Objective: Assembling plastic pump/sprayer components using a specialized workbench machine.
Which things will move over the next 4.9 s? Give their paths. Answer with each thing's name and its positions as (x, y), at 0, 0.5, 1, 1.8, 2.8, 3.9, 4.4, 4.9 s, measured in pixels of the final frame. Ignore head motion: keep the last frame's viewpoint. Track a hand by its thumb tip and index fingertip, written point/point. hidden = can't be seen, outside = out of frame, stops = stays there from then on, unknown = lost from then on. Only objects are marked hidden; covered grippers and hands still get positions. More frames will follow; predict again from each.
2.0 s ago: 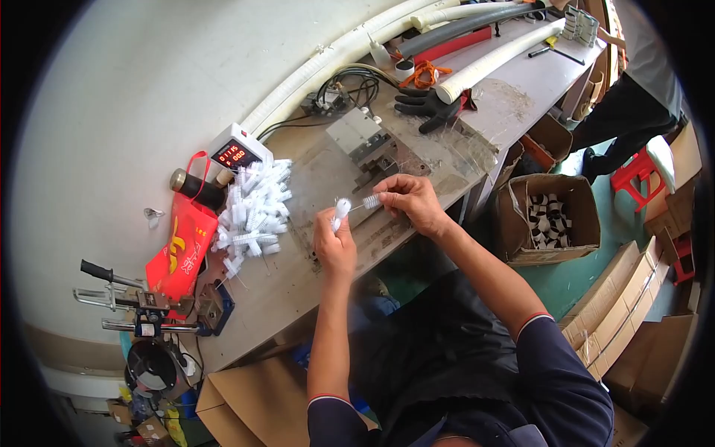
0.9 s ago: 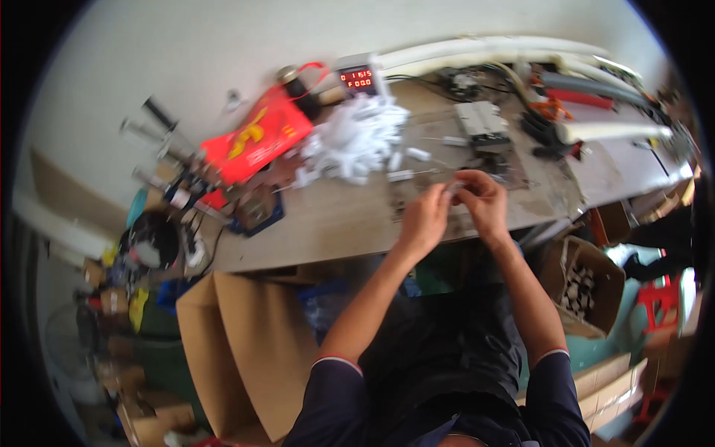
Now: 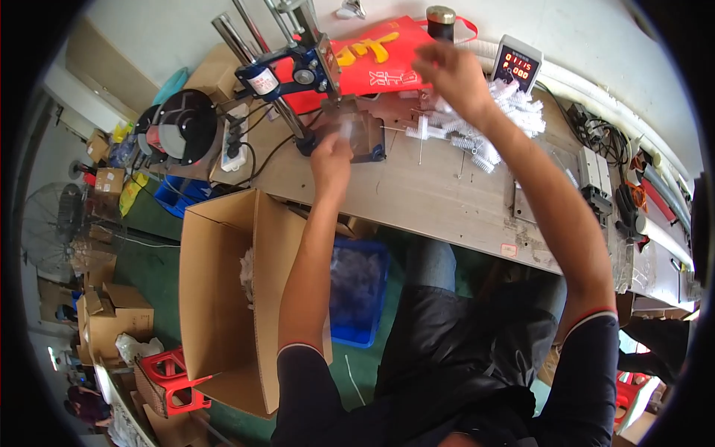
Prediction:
press lever with black grip: hidden hidden hidden (391, 61) (385, 70) outside stops
white bristle brush: (521, 184) (521, 184) (521, 184) (521, 184) hidden (517, 183) (556, 199) (579, 217)
left hand: (344, 140)/(349, 139) (352, 137)/(358, 138) (347, 139)/(354, 139) (347, 135)/(352, 133) (344, 131)/(349, 129) (220, 254)/(210, 245) (428, 216)/(429, 202) (538, 189)/(541, 186)
right hand: (416, 63)/(420, 55) outside outside (398, 71)/(414, 64) (385, 80)/(403, 82) (535, 190)/(532, 185) (557, 220)/(556, 222) (579, 234)/(576, 237)

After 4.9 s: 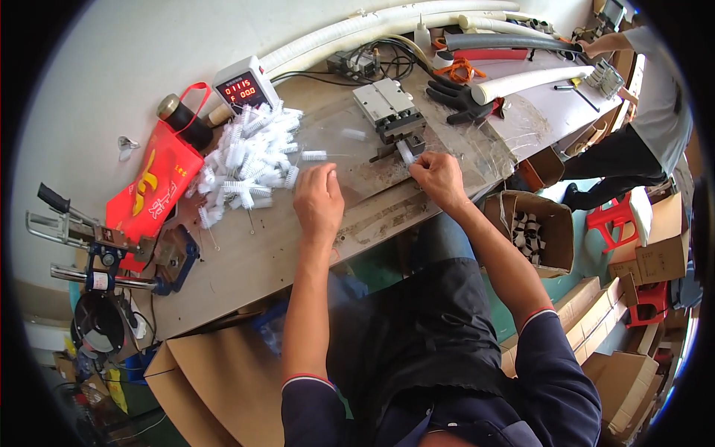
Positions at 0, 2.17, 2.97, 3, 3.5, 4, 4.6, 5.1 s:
white bristle brush: (404, 152) (331, 143) (301, 146) (301, 145) (303, 145) (303, 143) (308, 143) (316, 147)
white bristle brush: (353, 134) (353, 134) (367, 136) (380, 146) (408, 151) stops
left hand: (332, 173)/(333, 166) (324, 170)/(326, 163) (313, 171)/(314, 163) (312, 172)/(313, 163) (312, 168)/(313, 162) stops
right hand: (415, 168)/(418, 172) (376, 132)/(381, 135) (382, 151)/(387, 152) (395, 161)/(402, 163) (419, 165)/(422, 167) (421, 163)/(423, 167) (424, 162)/(427, 168) (421, 154)/(423, 163)

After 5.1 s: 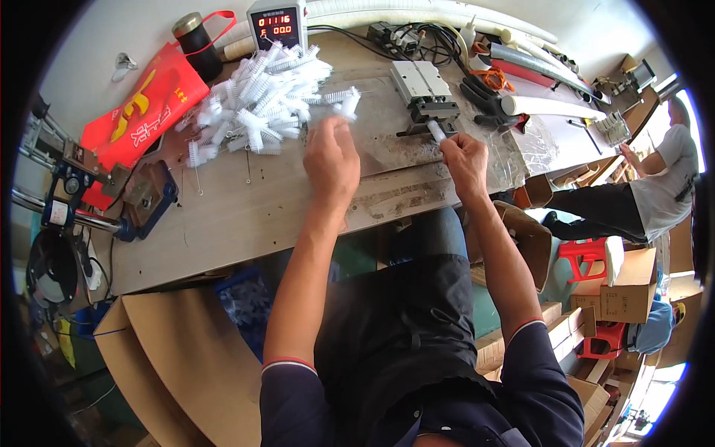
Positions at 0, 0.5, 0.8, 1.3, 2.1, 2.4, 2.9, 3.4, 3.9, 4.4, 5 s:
white bristle brush: (351, 103) (370, 116) (421, 129) (420, 127) (414, 141) (421, 149) (415, 151) (287, 120) (303, 114) (341, 121) (383, 120)
white bristle brush: (436, 132) hidden hidden hidden (438, 147) (441, 148) (428, 145) (293, 118) (308, 112) (355, 122) (403, 127)
white bristle brush: (350, 96) (350, 96) (350, 96) (350, 96) (350, 96) (350, 96) (350, 96) (350, 96) (361, 106) (379, 150) (410, 167)
left hand: (342, 126)/(339, 122) (357, 142)/(355, 136) (400, 142)/(396, 137) (399, 144)/(401, 138) (403, 167)/(407, 167) (406, 170)/(409, 169) (415, 167)/(412, 175) (297, 129)/(304, 137) (305, 127)/(308, 131) (353, 137)/(349, 144) (392, 143)/(394, 147)
right hand: (445, 143)/(445, 153) (442, 145)/(440, 155) (446, 143)/(442, 152) (447, 143)/(441, 150) (435, 148)/(430, 151) (439, 149)/(436, 154) (426, 152)/(427, 159) (361, 88)/(363, 85) (365, 108)/(361, 101) (381, 156)/(368, 154) (408, 173)/(406, 186)

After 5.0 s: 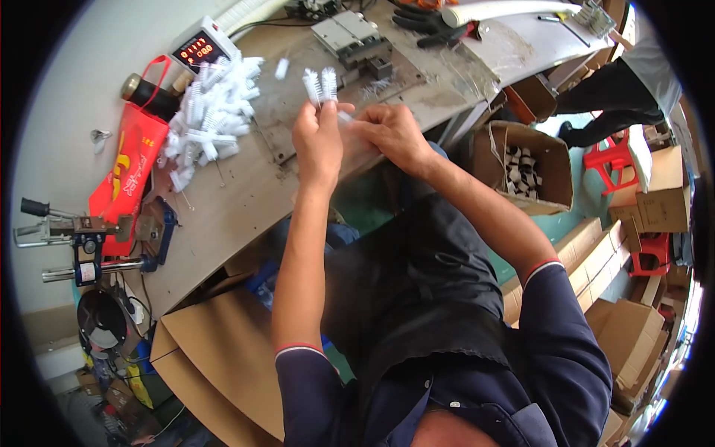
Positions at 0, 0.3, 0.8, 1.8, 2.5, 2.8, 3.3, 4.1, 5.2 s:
white bristle brush: (312, 86) (314, 89) (266, 92) (262, 98) (338, 74) (361, 77) (286, 81) (246, 105) (240, 110)
white bristle brush: (328, 84) (333, 89) (280, 85) (275, 90) (344, 70) (367, 73) (299, 71) hidden hidden
white bristle brush: (345, 117) (349, 123) (376, 82) (375, 74) hidden hidden hidden hidden hidden
white bristle brush: (281, 68) (281, 68) (281, 68) (281, 68) (281, 68) (281, 68) (283, 70) (284, 72) (375, 78)
left hand: (327, 103)/(334, 105) (334, 104)/(340, 109) (283, 101)/(293, 105) (276, 109)/(279, 111) (330, 88)/(324, 90) (348, 91)/(342, 90) (292, 103)/(292, 104) (257, 118)/(263, 118) (254, 119)/(259, 120)
right hand: (351, 124)/(358, 137) (361, 133)/(368, 140) (386, 93)/(389, 97) (386, 83)/(391, 90) (388, 76)/(388, 85) (388, 76)/(389, 86) (390, 72)/(389, 82) (297, 59)/(286, 61) (389, 89)/(393, 93)

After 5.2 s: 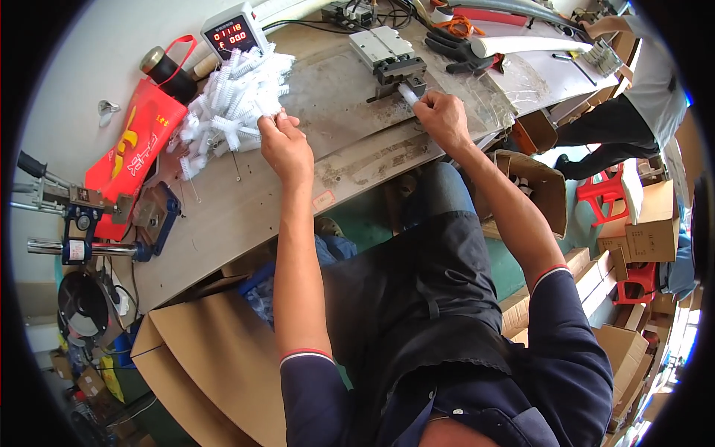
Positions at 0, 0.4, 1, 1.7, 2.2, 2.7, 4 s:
white bristle brush: (268, 103) (270, 101) (269, 101) (285, 103) (291, 103) (294, 103) (316, 107)
white bristle brush: hidden hidden hidden (289, 84) (299, 82) (303, 84) (332, 92)
left hand: (282, 114)/(285, 117) (283, 113)/(285, 114) (279, 115)/(278, 112) (287, 119)/(287, 113) (295, 115)/(289, 112) (299, 117)/(296, 112) (335, 121)/(341, 126)

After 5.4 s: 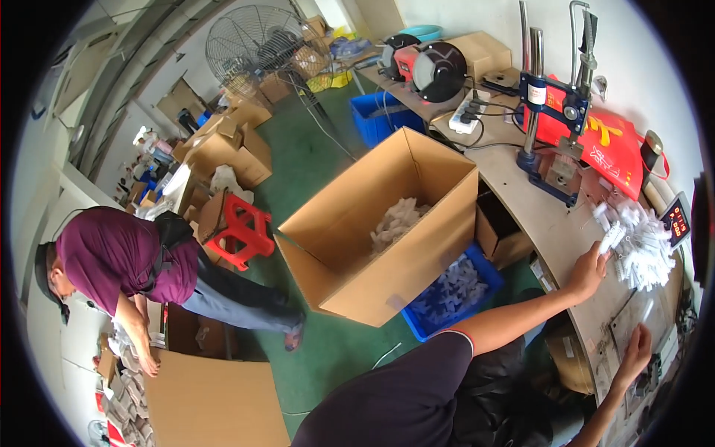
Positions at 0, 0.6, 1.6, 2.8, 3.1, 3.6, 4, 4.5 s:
white bristle brush: (611, 238) (633, 281) (643, 294) (642, 367) (640, 340) (572, 194) (583, 213) (611, 280)
white bristle brush: hidden hidden (652, 296) (647, 367) (647, 342) (624, 273) (592, 219) hidden
white bristle brush: (647, 310) (635, 373) (638, 369) hidden hidden hidden hidden hidden
left hand: (603, 249)/(601, 247) (633, 293)/(635, 294) (637, 301)/(637, 299) (635, 357)/(637, 355) (627, 333)/(632, 328) (571, 219)/(574, 213) (575, 231)/(575, 230) (613, 299)/(611, 305)
right hand: (639, 323)/(636, 321) (623, 387)/(621, 388) (629, 381)/(625, 383) (633, 378)/(630, 381) (634, 375)/(629, 378) (633, 373)/(630, 376) (630, 368)/(629, 370) (630, 322)/(630, 320)

